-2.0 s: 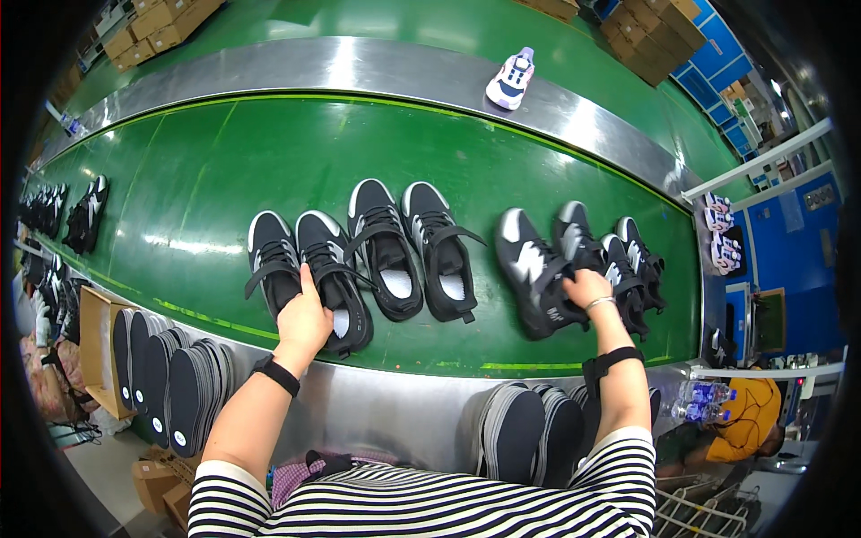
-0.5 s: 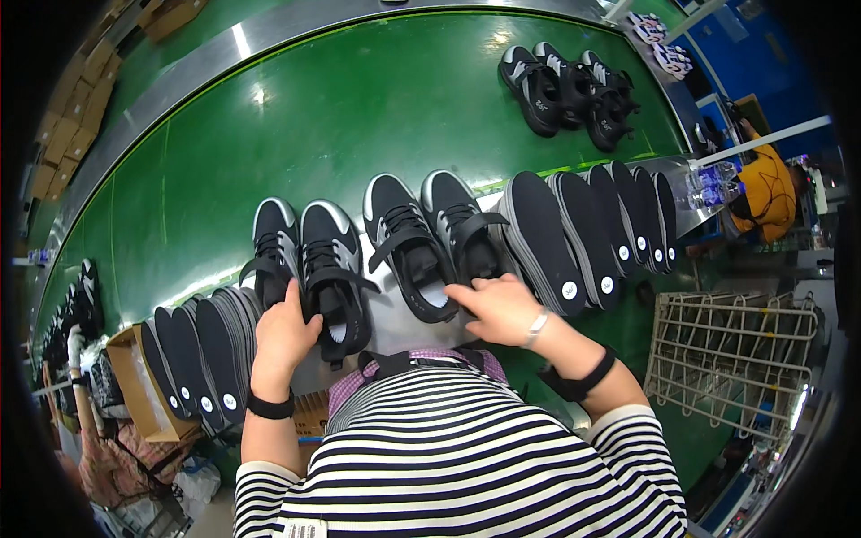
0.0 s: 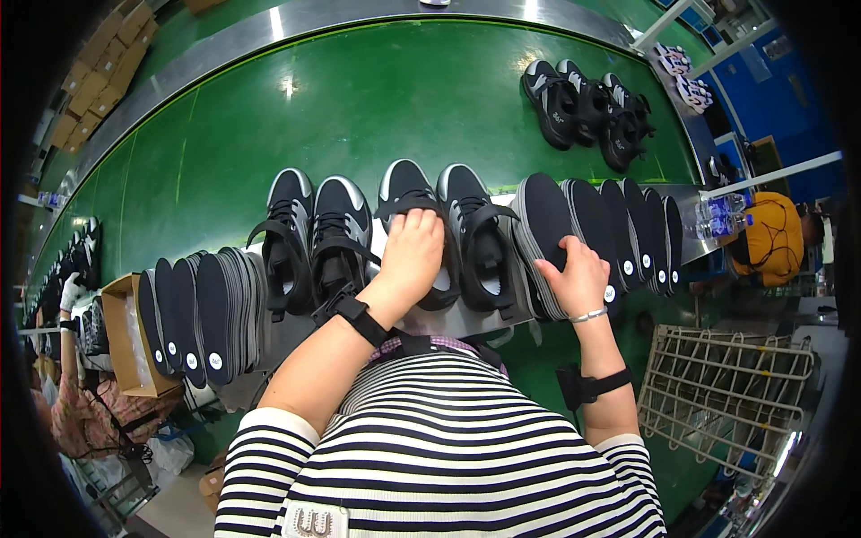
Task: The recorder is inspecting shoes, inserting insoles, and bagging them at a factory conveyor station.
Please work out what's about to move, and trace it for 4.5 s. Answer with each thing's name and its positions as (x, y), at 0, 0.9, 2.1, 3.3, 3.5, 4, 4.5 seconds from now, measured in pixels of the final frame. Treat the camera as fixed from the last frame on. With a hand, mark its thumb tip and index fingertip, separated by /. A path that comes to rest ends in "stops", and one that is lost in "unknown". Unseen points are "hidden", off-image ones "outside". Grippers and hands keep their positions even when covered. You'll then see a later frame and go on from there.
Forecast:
black and silver sneaker: (414, 231) (425, 249) (422, 261) (425, 251) (424, 257) (435, 260) (438, 258)
black insole with round sticker: (550, 235) (443, 266) (435, 289) (465, 288) (458, 282) (454, 266) (456, 283)
left hand: (437, 249)/(433, 223) (438, 221)/(432, 223) (550, 276)/(520, 280) (451, 277)/(431, 245) (438, 239)/(429, 232) (432, 231)/(431, 238) (433, 232)/(431, 234)
right hand: (542, 265)/(565, 245) (443, 283)/(451, 277) (664, 286)/(662, 309) (467, 325)/(488, 295) (468, 305)/(482, 286) (461, 300)/(464, 298) (465, 335)/(463, 301)

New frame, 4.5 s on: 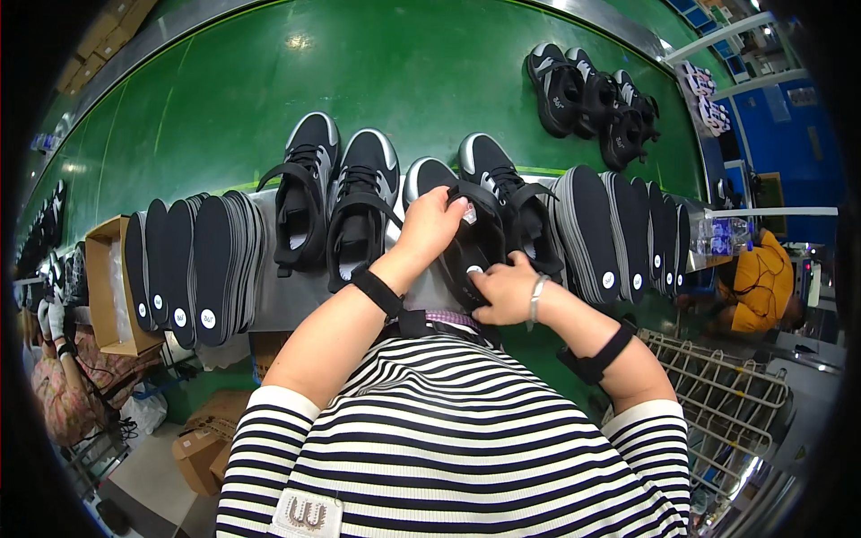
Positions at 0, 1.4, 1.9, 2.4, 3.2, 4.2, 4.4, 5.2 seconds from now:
black and silver sneaker: (457, 231) (445, 227) (450, 229) (456, 230) (435, 213) (452, 232) stops
black insole with round sticker: (472, 260) (455, 258) hidden hidden hidden (457, 256) stops
left hand: (460, 203)/(456, 206) (449, 201)/(444, 203) (466, 215)/(455, 205) (460, 209)/(450, 200) (451, 209)/(442, 195) (447, 204)/(453, 199) stops
right hand: (480, 313)/(479, 278) (471, 273)/(468, 264) (470, 262)/(474, 257) (486, 268)/(481, 257) (420, 232)/(421, 221) (456, 229)/(458, 243) (460, 222)/(461, 236) (462, 215)/(462, 227)

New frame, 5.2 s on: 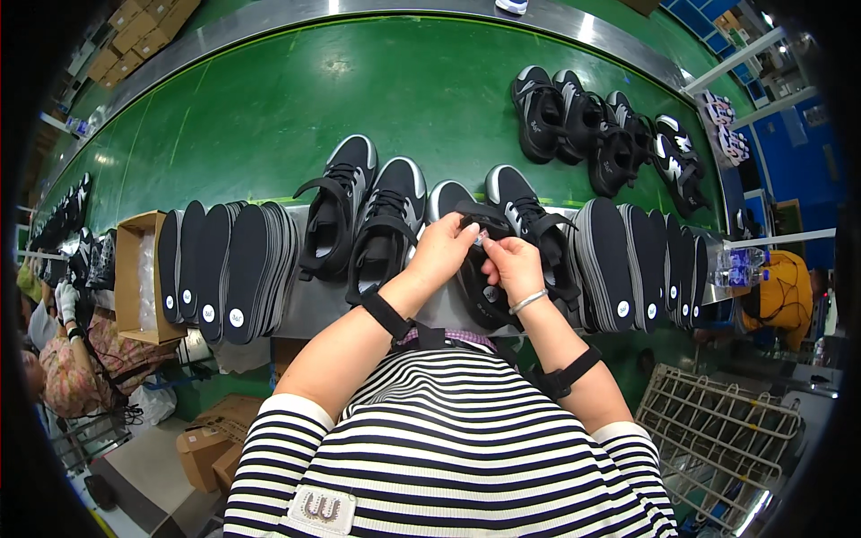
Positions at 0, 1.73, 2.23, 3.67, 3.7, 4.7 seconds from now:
black and silver sneaker: (530, 229) (530, 229) (530, 229) (531, 251) (529, 251) (528, 263)
black insole with round sticker: (646, 266) (646, 266) (646, 266) (657, 283) (651, 290) (545, 290)
small clear plastic film: (480, 238) (491, 274) hidden hidden hidden hidden
left hand: (475, 228)/(475, 228) (467, 219)/(462, 213) (321, 264)/(329, 253) (532, 276)/(566, 236) (529, 271)/(565, 233) (549, 253)/(540, 236)
right hand: (486, 240)/(485, 252) (503, 273)/(506, 283) (504, 279)/(503, 270) (657, 284)/(657, 289) (652, 294)/(649, 299) (554, 311)/(555, 308)

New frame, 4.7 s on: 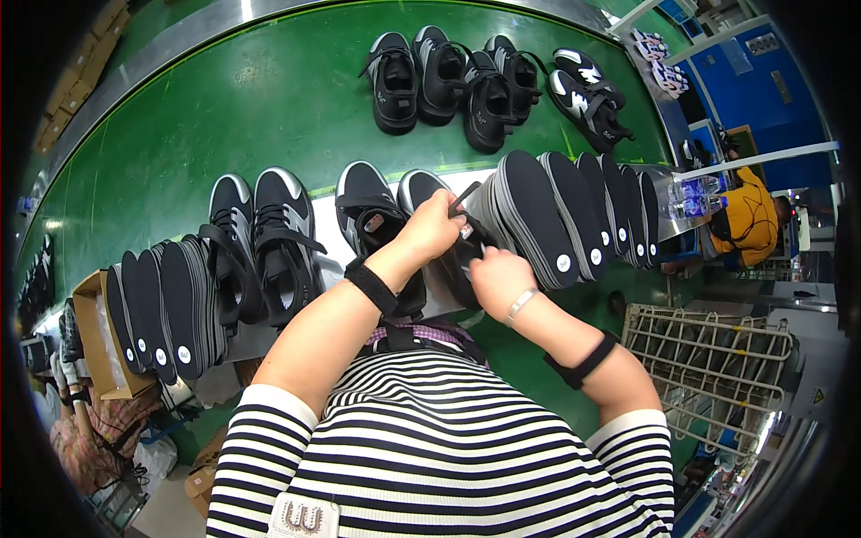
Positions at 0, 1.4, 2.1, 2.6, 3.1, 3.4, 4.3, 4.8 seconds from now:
black and silver sneaker: (285, 245) (285, 245) (285, 245) (285, 245) (282, 245) (303, 254) (305, 257) (313, 257)
black and silver sneaker: (441, 235) (453, 236) (439, 225) (456, 227) stops
black insole with round sticker: (576, 215) (576, 215) (576, 215) (576, 215) (576, 215) (573, 206) (322, 276) (331, 277)
small clear plastic film: hidden (464, 236) (467, 296) hidden hidden hidden hidden hidden
left hand: (463, 220)/(452, 204) (459, 231)/(460, 214) (460, 292)/(465, 292) (87, 317)/(64, 325) (274, 279)/(271, 226) (297, 271)/(283, 246) (319, 236)/(313, 234) (324, 230)/(321, 229)
right hand: (482, 278)/(484, 275) (469, 242)/(471, 249) (479, 296)/(481, 293) (472, 299)/(483, 284) (522, 226)/(526, 226) (566, 220)/(585, 206) (341, 290)/(350, 278) (358, 293)/(363, 290)

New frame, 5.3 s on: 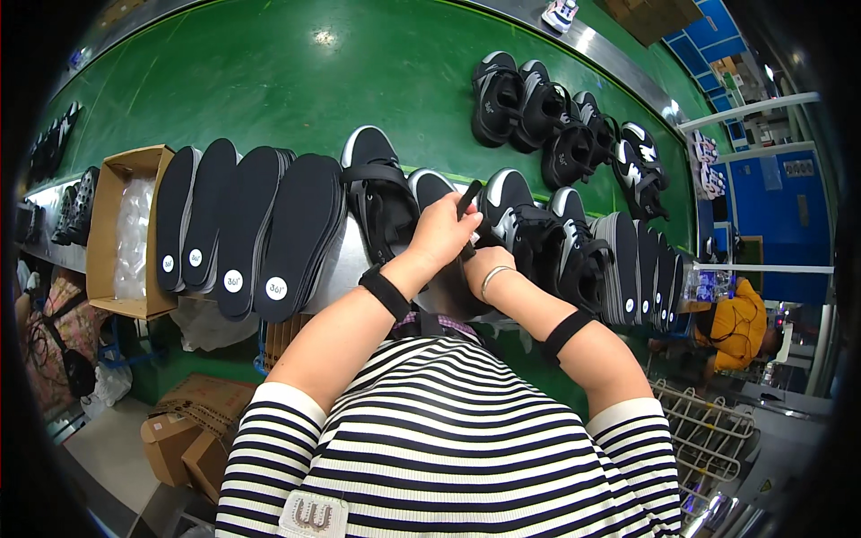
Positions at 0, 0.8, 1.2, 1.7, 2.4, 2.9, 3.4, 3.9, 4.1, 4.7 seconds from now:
black and silver sneaker: (378, 191) (378, 191) (378, 191) (378, 191) (378, 191) (385, 207) (404, 223) (416, 232) stops
black and silver sneaker: (447, 235) (452, 238) (452, 241) (457, 240) (457, 239) (481, 225) (494, 222) stops
black insole with round sticker: (626, 266) (626, 266) (626, 266) (626, 266) (626, 266) (626, 266) (621, 260) (557, 234) (444, 260) (439, 258)
small clear plastic film: hidden (474, 245) (476, 248) (496, 286) hidden hidden hidden hidden hidden hidden
left hand: (478, 216)/(470, 215) (476, 222)/(471, 216) (473, 218)/(470, 212) (484, 217)/(474, 204) (102, 223)/(84, 224) (426, 289)/(424, 262) (430, 259)/(428, 220) (443, 204)/(433, 207) stops
right hand: (470, 272)/(473, 270) (473, 249)/(468, 256) (482, 257)/(483, 254) (510, 282)/(509, 280) (478, 312)/(479, 291) (472, 284)/(479, 279) (606, 274)/(623, 265) (580, 282)/(586, 275) (466, 296)/(468, 291) (448, 288)/(456, 283)

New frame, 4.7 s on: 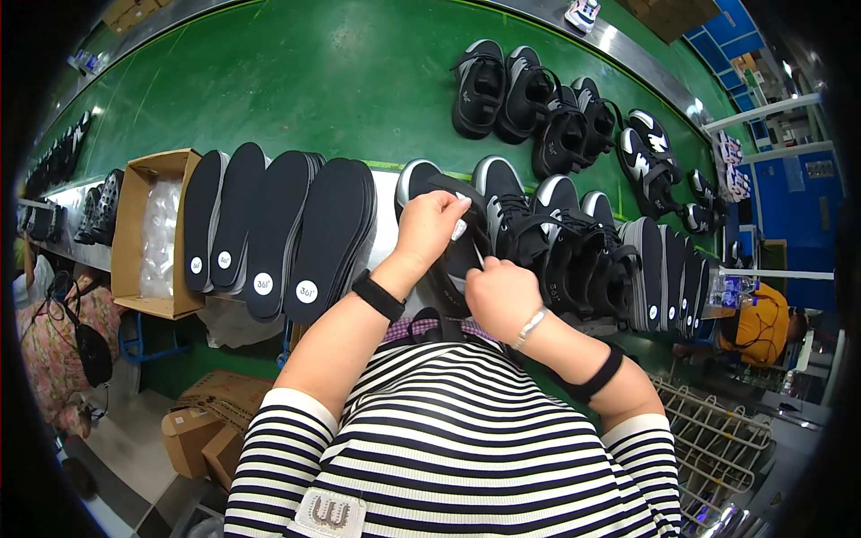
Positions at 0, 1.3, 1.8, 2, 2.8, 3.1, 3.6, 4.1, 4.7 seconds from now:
black and silver sneaker: (444, 239) (447, 241) (445, 225) (445, 225) (454, 231) (465, 195) (196, 60) (219, 60) (219, 60)
black and silver sneaker: (511, 222) (511, 222) (511, 222) (511, 222) (520, 223) (548, 176) (239, 52) (251, 56) (251, 56)
black and silver sneaker: (569, 242) (569, 242) (569, 242) (569, 242) (568, 248) (610, 211) (311, 42) (290, 53) (290, 53)
black and silver sneaker: (609, 256) (609, 256) (609, 256) (609, 256) (610, 249) (651, 177) (379, 35) (332, 54) (332, 54)
black and silver sneaker: (478, 89) (478, 89) (478, 89) (478, 89) (478, 89) (478, 89) (478, 89) (478, 89) (535, 95)
black and silver sneaker: (525, 94) (525, 94) (525, 94) (525, 94) (525, 94) (525, 94) (525, 94) (525, 94) (558, 110)
black and silver sneaker: (560, 134) (560, 134) (560, 134) (560, 134) (560, 134) (560, 134) (560, 134) (540, 114) (587, 145)
black and silver sneaker: (593, 117) (593, 117) (593, 117) (593, 117) (593, 117) (593, 117) (593, 117) (581, 88) (617, 125)
black insole with round sticker: (463, 261) (468, 279) (468, 279) (468, 279) hidden hidden hidden hidden hidden
small clear plastic film: (459, 229) (462, 236) (508, 266) hidden hidden hidden hidden hidden hidden
left hand: (468, 201)/(458, 210) (468, 206)/(460, 217) (514, 281)/(507, 270) (379, 204)/(390, 199) (525, 271)/(504, 217) (497, 191)/(478, 131) (193, 64)/(190, 32) (397, 86)/(402, 64) (523, 166)/(523, 145)
right hand: (472, 291)/(480, 286) (462, 241)/(453, 248) (514, 270)/(504, 275) (566, 259)/(557, 251) (584, 286)/(590, 278) (626, 265)/(615, 259) (362, 50)/(371, 51) (552, 156)/(565, 144) (596, 174)/(608, 164)

